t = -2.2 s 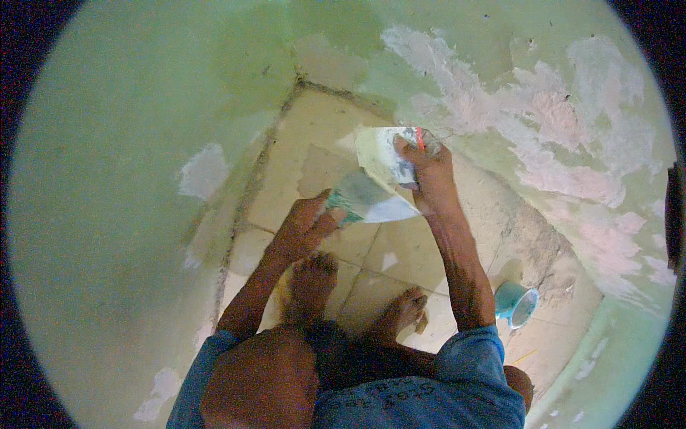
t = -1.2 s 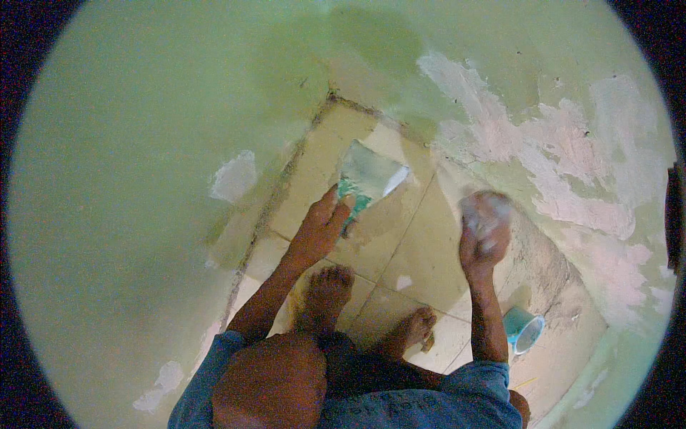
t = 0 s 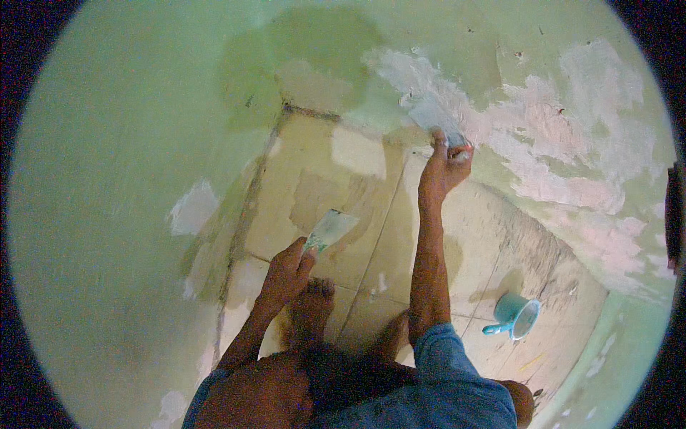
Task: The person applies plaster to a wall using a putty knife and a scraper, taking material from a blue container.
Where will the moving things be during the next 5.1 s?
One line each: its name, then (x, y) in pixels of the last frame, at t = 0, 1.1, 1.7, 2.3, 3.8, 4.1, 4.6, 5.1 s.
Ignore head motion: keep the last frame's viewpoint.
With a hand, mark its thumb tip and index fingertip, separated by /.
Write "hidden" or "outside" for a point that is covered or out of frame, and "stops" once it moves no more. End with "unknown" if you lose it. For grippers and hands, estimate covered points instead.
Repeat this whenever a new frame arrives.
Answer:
putty knife with green handle: (323, 236) (314, 237) (313, 239) (314, 239) (307, 245) stops
flat scraper with red edge: (436, 120) (415, 136) (451, 79) (464, 116) (428, 118) (430, 55) (614, 91) (569, 65)
left hand: (311, 255)/(305, 243) (304, 253)/(297, 249) (301, 254)/(297, 251) (303, 254)/(299, 249) (298, 261)/(295, 256) (297, 261)/(295, 257) (293, 262)/(290, 260) (294, 266)/(289, 256)
right hand: (441, 134)/(449, 139) (420, 150)/(425, 139) (468, 96)/(481, 78) (472, 127)/(489, 131) (436, 108)/(448, 104) (445, 64)/(462, 62) (596, 95)/(609, 106) (579, 84)/(587, 82)

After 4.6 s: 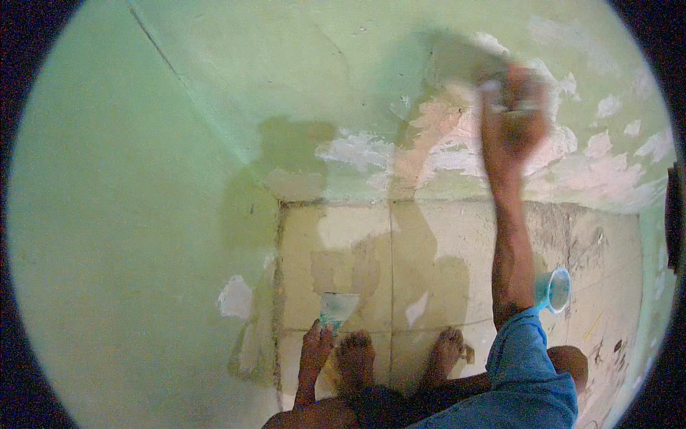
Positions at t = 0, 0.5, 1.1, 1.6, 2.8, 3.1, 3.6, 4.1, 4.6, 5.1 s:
putty knife with green handle: (334, 314) (335, 313) (346, 304) (368, 274) (552, 269) (539, 272) (521, 278) (500, 262) (496, 264) (493, 260)
flat scraper with red edge: (482, 73) (439, 86) (482, 6) (511, 225) (486, 314) (491, 317) (498, 322) (510, 279) (531, 269) (506, 280)
left hand: (330, 326)/(328, 325) (331, 328)/(326, 322) (340, 322)/(341, 319) (376, 302)/(368, 286) (542, 298)/(537, 280) (535, 304)/(532, 278) (520, 305)/(509, 280) (508, 285)/(498, 273) (497, 272)/(494, 278) (494, 276)/(492, 278)
right hand: (472, 90)/(484, 89) (451, 95)/(461, 85) (512, 18)/outside (544, 225)/(540, 215) (484, 314)/(478, 313) (507, 313)/(502, 313) (507, 302)/(500, 302) (513, 291)/(509, 286) (534, 280)/(530, 272) (512, 288)/(506, 283)

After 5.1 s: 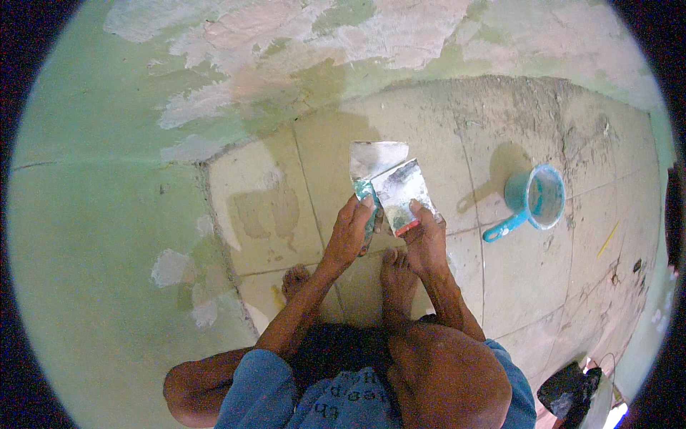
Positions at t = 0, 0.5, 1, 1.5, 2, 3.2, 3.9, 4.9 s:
putty knife with green handle: (367, 177) (370, 175) (365, 163) (361, 176) (379, 189) (374, 188) stops
flat scraper with red edge: (404, 196) (396, 213) (378, 206) (386, 188) (417, 169) (398, 182) (406, 170) (433, 154)
left hand: (367, 198)/(377, 199) (368, 203)/(378, 202) (361, 197)/(370, 187) (363, 202)/(368, 201) (366, 208)/(369, 205) (369, 208)/(369, 204) (368, 209)/(368, 199) (349, 202)/(351, 195)
right hand: (413, 208)/(409, 200) (402, 216)/(397, 210) (379, 228)/(387, 197) (386, 204)/(390, 193) (412, 183)/(409, 183) (393, 205)/(394, 191) (416, 172)/(410, 173) (446, 178)/(443, 156)

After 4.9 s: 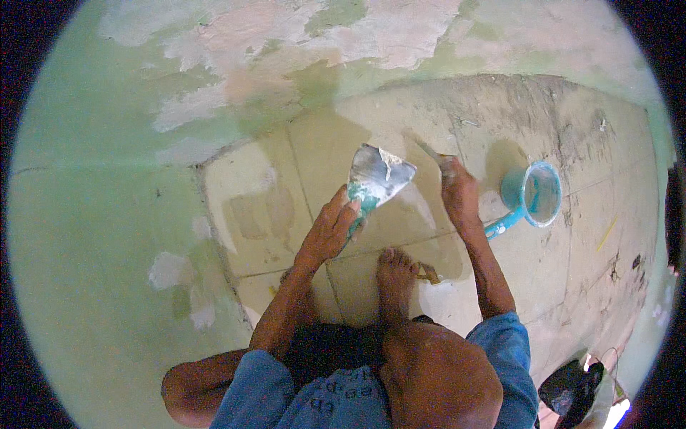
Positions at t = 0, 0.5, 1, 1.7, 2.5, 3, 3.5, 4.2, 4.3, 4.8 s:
putty knife with green handle: (372, 188) (368, 179) (352, 190) (96, 412) (146, 427) (153, 414) (174, 406) (170, 392) stops
flat scraper with red edge: (432, 153) (406, 207) (416, 198) (221, 205) (182, 222) (180, 198) (172, 207) (156, 235) (148, 221) (146, 212)
left hand: (350, 203)/(351, 195) (355, 198)/(356, 187) (333, 210)/(341, 188) outside/(119, 419) outside outside/(166, 425) (175, 422)/(178, 414) (172, 411)/(172, 400) stops
right hand: (445, 177)/(443, 156) (422, 207)/(417, 193) (432, 196)/(429, 172) (225, 208)/(223, 177) (189, 236)/(174, 217) (188, 217)/(172, 200) (182, 220)/(168, 201) (180, 253)/(150, 233) (171, 234)/(140, 219) (167, 223)/(142, 208)

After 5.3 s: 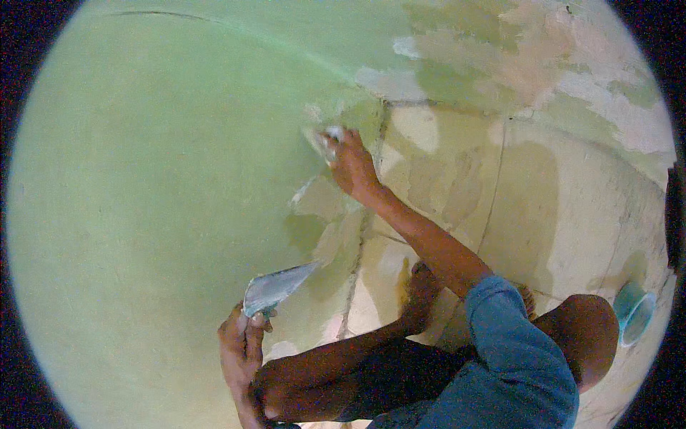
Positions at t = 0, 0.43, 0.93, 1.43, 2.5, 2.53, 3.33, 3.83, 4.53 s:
putty knife with green handle: (270, 294) (276, 307) (275, 307) (284, 309) (294, 316) (292, 314) (309, 247) (390, 244) (374, 275)
flat scraper with red edge: (323, 144) (335, 141) (324, 163) (362, 165) (367, 117) (360, 119) (407, 176) (431, 172) (406, 219)
left hand: (260, 313)/(265, 306) (265, 325)/(269, 320) (258, 325)/(265, 318) (268, 327)/(274, 327) (273, 334)/(275, 328) (273, 334)/(274, 329) (303, 266)/(306, 248) (379, 261)/(385, 250) (364, 288)/(372, 279)
right hand: (340, 155)/(327, 129) (344, 159)/(338, 128) (332, 173)/(329, 155) (367, 175)/(366, 161) (364, 127)/(370, 114) (358, 130)/(365, 115) (419, 171)/(409, 154) (440, 180)/(444, 167) (411, 234)/(408, 221)

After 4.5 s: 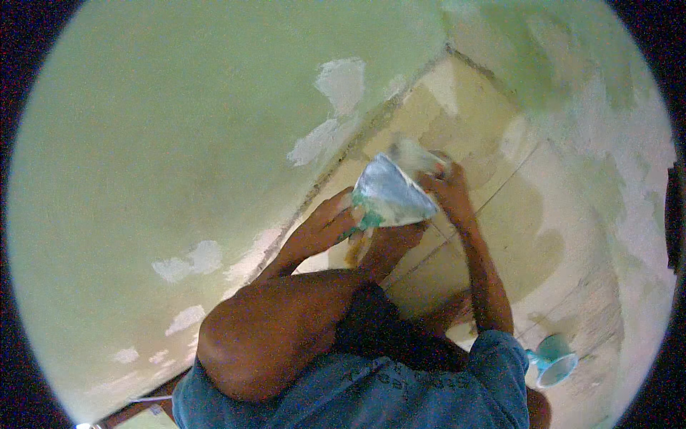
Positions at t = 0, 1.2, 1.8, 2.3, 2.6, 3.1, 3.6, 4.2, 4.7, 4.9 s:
putty knife with green handle: (382, 201) (399, 245) (407, 191) (420, 161) (447, 166) (486, 136) (457, 151) (460, 159) (455, 124) (454, 129)
flat scraper with red edge: (420, 160) (305, 175) (437, 154) (468, 165) (487, 151) (465, 162) (481, 138) (488, 135) (439, 167) (436, 172)
left hand: (366, 211)/(373, 205) (379, 253)/(384, 251) (391, 201)/(395, 201) (413, 180)/(417, 174) (430, 177)/(437, 169) (451, 189)/(456, 166) (448, 184)/(451, 166) (446, 177)/(449, 163) (434, 171)/(440, 158) (435, 175)/(442, 159)
right hand: (419, 177)/(419, 164) (309, 187)/(318, 170) (441, 179)/(441, 175) (487, 192)/(474, 151) (504, 172)/(501, 134) (472, 186)/(486, 136) (456, 182)/(472, 135) (469, 162)/(481, 124) (454, 179)/(462, 142) (465, 168)/(478, 137)

